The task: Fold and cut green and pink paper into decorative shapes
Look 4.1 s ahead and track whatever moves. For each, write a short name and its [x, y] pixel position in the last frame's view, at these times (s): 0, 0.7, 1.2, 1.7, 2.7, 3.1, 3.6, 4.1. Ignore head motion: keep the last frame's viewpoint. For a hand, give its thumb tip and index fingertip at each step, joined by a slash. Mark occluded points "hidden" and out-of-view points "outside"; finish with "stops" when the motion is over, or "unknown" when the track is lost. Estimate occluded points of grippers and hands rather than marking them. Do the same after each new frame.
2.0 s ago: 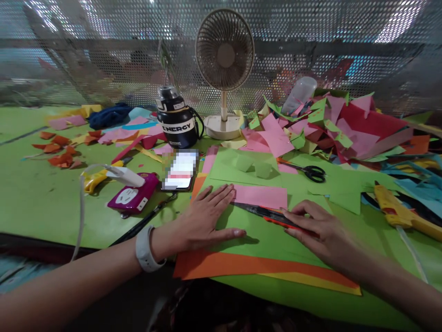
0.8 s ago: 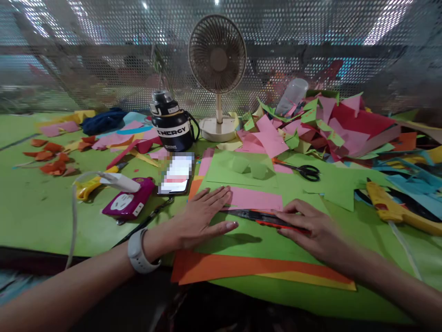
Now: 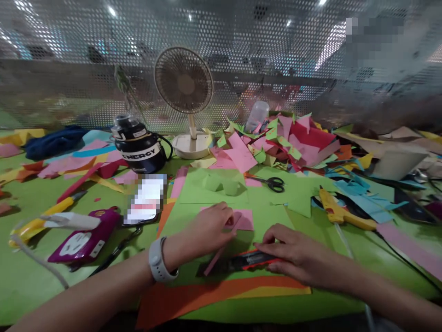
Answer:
red and black utility knife: [250, 261] [282, 206] [281, 212] stops
black-handled scissors: [267, 182] [267, 182] [267, 180] [268, 181] [268, 183] [276, 182] [242, 220] [241, 227]
thin pink paper strip: [221, 249] [226, 215] [202, 230] [218, 217] [215, 224] [210, 228] [188, 232] [189, 232]
left hand: [235, 231]/[231, 229] [221, 224]/[232, 222] [218, 219]/[219, 210] [225, 218]/[218, 215] [224, 200]/[222, 203] [217, 200]/[216, 206] [212, 200]/[211, 208] [215, 203]/[214, 214]
right hand: [271, 266]/[252, 254] [289, 200]/[282, 193] [278, 187]/[274, 185] [277, 185]/[276, 181] [277, 189]/[275, 186] [281, 190]/[283, 187] [237, 225]/[249, 233] [238, 245]/[251, 238]

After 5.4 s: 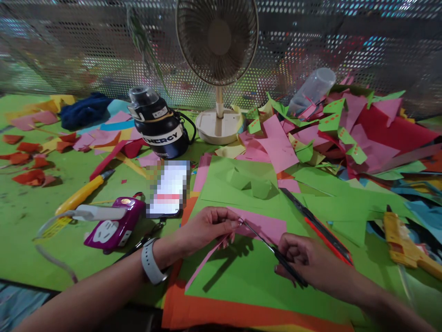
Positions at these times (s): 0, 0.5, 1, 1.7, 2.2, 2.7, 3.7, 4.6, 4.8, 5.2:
thin pink paper strip: [212, 253] [212, 250] [211, 250] [210, 251] [216, 247] [218, 249] stops
right hand: [270, 278]/[284, 264] [270, 270]/[284, 261] [271, 268]/[285, 261] [271, 265]/[286, 260] [272, 267]/[289, 262] [271, 273]/[288, 263] [270, 278]/[286, 262] [269, 275]/[285, 262] [269, 275]/[285, 261] [268, 271]/[286, 261]

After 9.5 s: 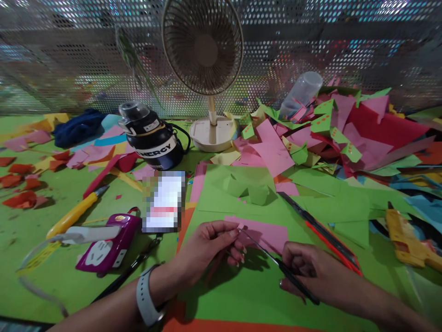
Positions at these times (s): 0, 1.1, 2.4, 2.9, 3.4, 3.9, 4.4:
right hand: [273, 288]/[292, 275] [273, 282]/[289, 273] [274, 283]/[292, 274] [272, 287]/[290, 275] [273, 276]/[289, 269] [274, 278]/[290, 269] [272, 282]/[289, 274]

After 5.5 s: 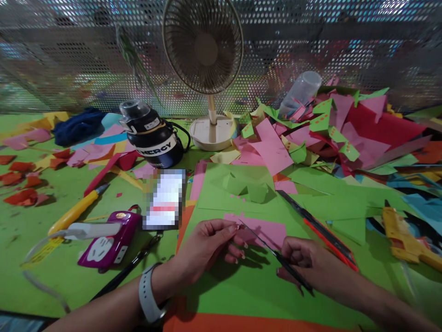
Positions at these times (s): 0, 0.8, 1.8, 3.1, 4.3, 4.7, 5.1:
thin pink paper strip: [223, 246] [226, 241] [231, 235] [234, 233] [236, 231] stops

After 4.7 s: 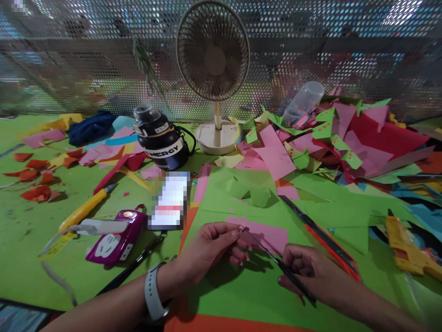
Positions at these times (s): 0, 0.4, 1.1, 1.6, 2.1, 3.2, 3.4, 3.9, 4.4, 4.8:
right hand: [272, 284]/[289, 275] [271, 285]/[289, 274] [273, 276]/[291, 270] [272, 280]/[288, 276] [271, 285]/[288, 276] [271, 282]/[288, 275] [271, 279]/[289, 274] [270, 279]/[288, 276] [272, 274]/[288, 272] [271, 275]/[289, 271]

